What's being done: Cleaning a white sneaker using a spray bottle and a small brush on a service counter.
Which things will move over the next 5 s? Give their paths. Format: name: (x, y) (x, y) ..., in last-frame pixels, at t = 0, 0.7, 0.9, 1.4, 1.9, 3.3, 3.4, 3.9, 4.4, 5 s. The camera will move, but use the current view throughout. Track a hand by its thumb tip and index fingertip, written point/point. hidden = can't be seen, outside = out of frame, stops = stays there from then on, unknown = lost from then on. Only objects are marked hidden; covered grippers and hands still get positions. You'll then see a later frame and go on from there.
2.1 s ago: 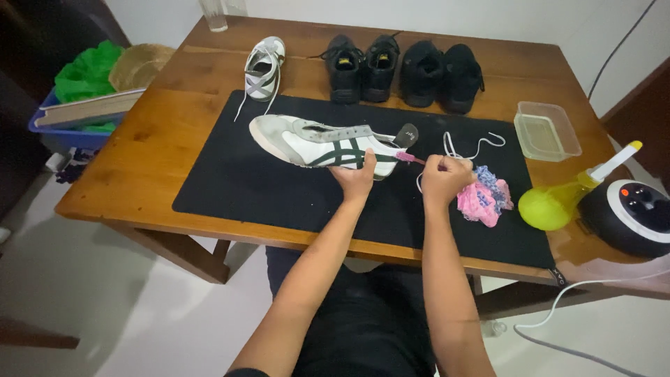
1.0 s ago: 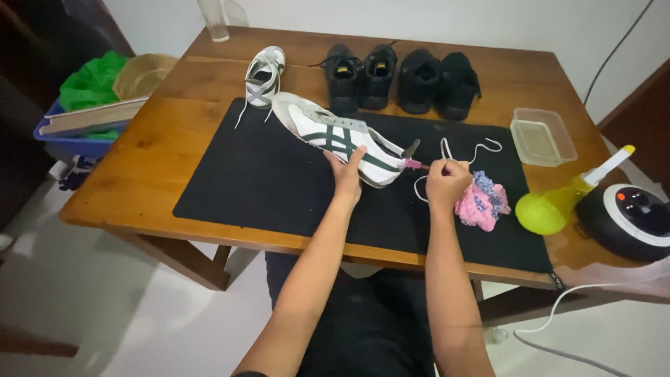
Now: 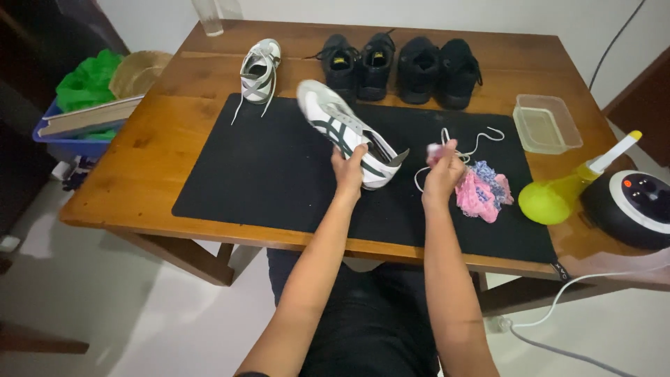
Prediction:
unlaced white sneaker with green stripes: (347, 133) (342, 128) (344, 127) (395, 152) (402, 155) (370, 192) (370, 189) (369, 191) (374, 192) (375, 191)
pink toothbrush: (438, 154) (442, 172) (441, 165) (409, 178) (424, 156) hidden hidden hidden (491, 102) (399, 156)
left hand: (368, 143)/(352, 135) (365, 145)/(342, 131) (365, 147)/(346, 129) (383, 156)/(401, 161) (389, 160)/(410, 169) (363, 181)/(370, 171) (363, 175)/(369, 165) (376, 164)/(360, 167) (379, 151)/(372, 158) (372, 145)/(372, 146)
right hand: (451, 144)/(429, 163) (447, 146)/(414, 159) (443, 141)/(413, 163) (420, 151)/(421, 167) (441, 135)/(443, 148) (532, 124)/(530, 126) (529, 123)/(549, 131) (534, 124)/(569, 126) (493, 118)/(490, 106) (396, 146)/(409, 143)

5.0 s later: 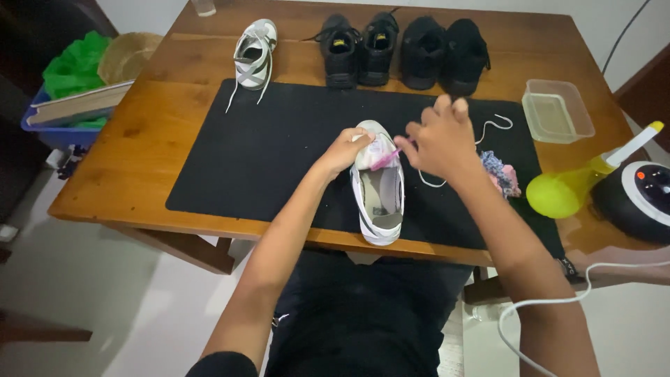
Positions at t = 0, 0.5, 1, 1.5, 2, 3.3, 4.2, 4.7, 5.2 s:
pink toothbrush: (404, 148) (410, 122) (394, 145) (393, 136) (390, 141) (408, 147) (406, 148) (416, 140) (410, 151)
left hand: (375, 134)/(375, 136) (379, 141)/(378, 150) (373, 138)/(376, 151) (374, 135)/(369, 157) (379, 144)/(369, 164) (382, 144)/(375, 163) (386, 151)/(385, 160) (382, 148)/(382, 156) (380, 141)/(385, 150)
right hand: (400, 137)/(414, 134) (403, 115)/(413, 120) (386, 132)/(398, 133) (379, 128)/(397, 129) (378, 135)/(396, 138) (402, 136)/(415, 142) (399, 133)/(415, 139) (402, 129)/(421, 138) (398, 137)/(420, 143)

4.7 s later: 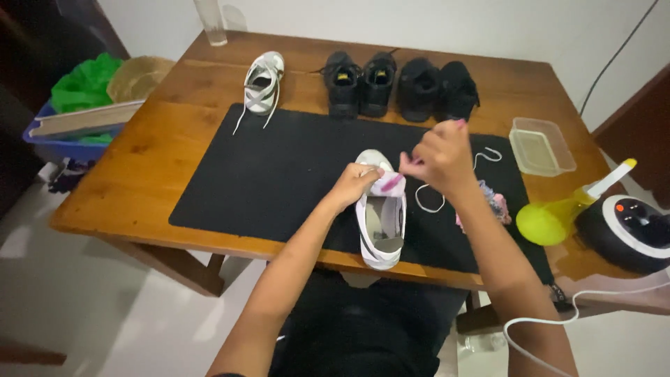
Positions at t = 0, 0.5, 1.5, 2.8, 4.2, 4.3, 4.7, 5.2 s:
pink toothbrush: (415, 163) (409, 174) (401, 175) (410, 170) (385, 181) (392, 176) (393, 172) (388, 177)
right hand: (402, 154)/(420, 162) (398, 160)/(419, 167) (391, 157)/(409, 163) (402, 151)/(418, 160) (373, 183)/(387, 184) (376, 174)/(393, 176) stops

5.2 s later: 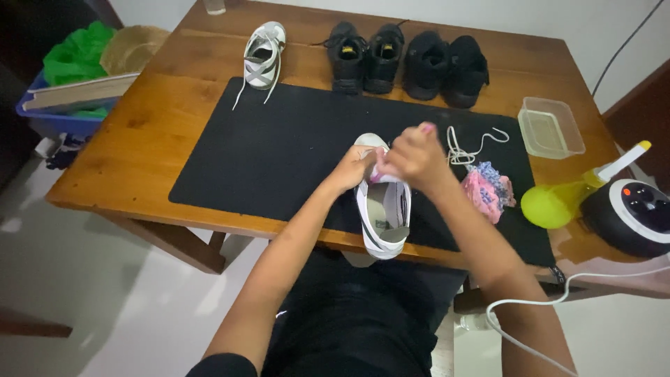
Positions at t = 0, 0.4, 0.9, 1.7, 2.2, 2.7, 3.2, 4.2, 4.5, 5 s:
unlaced white sneaker with green stripes: (382, 198) (381, 199) (382, 198) (381, 198) (385, 197) (393, 196) (393, 200) (393, 207) stops
pink toothbrush: (394, 160) (393, 163) (405, 149) (393, 167) (412, 161) (427, 159) (415, 157) (398, 161) (396, 163) (410, 152)
left hand: (381, 152)/(389, 162) (379, 152)/(388, 159) (379, 154)/(387, 160) (381, 154)/(389, 159) (371, 141)/(380, 144) (368, 139)/(378, 142) (379, 168)/(376, 168) (386, 153)/(381, 166) (386, 155)/(378, 170) (385, 155)/(376, 172)
right hand: (382, 152)/(399, 156) (380, 157)/(398, 160) (396, 137)/(411, 148) (377, 167)/(397, 165) (395, 155)/(412, 158) (415, 148)/(433, 157) (414, 159)/(415, 159) (395, 157)/(401, 150) (390, 158)/(401, 154) (404, 145)/(416, 149)

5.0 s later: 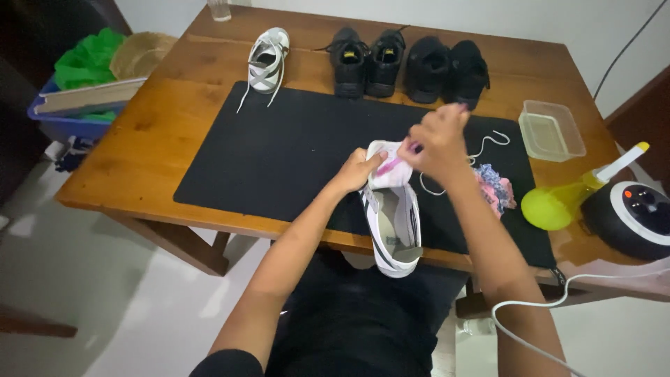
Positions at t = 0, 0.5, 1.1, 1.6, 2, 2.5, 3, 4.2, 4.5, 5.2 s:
right hand: (405, 144)/(416, 148) (399, 146)/(411, 147) (399, 150)/(406, 155) (402, 145)/(407, 150) (397, 145)/(402, 150) (410, 137)/(418, 144) (416, 144)/(424, 153) (418, 143)/(424, 152) (412, 149)/(422, 158) (409, 148)/(417, 156)

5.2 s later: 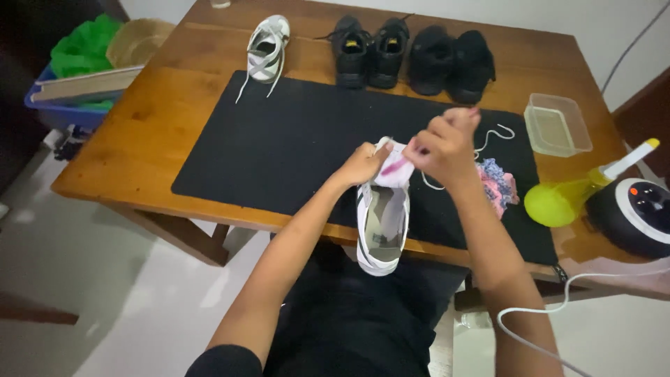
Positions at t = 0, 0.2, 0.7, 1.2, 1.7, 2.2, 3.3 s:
pink toothbrush: (415, 154) (413, 159) (407, 169) (427, 150) (422, 154) (428, 153) (416, 140)
right hand: (412, 142)/(420, 151) (412, 144)/(418, 150) (411, 148)/(418, 154) (428, 138)/(435, 147) (426, 143)/(432, 151) (438, 138)/(441, 150) (415, 125)/(421, 136)

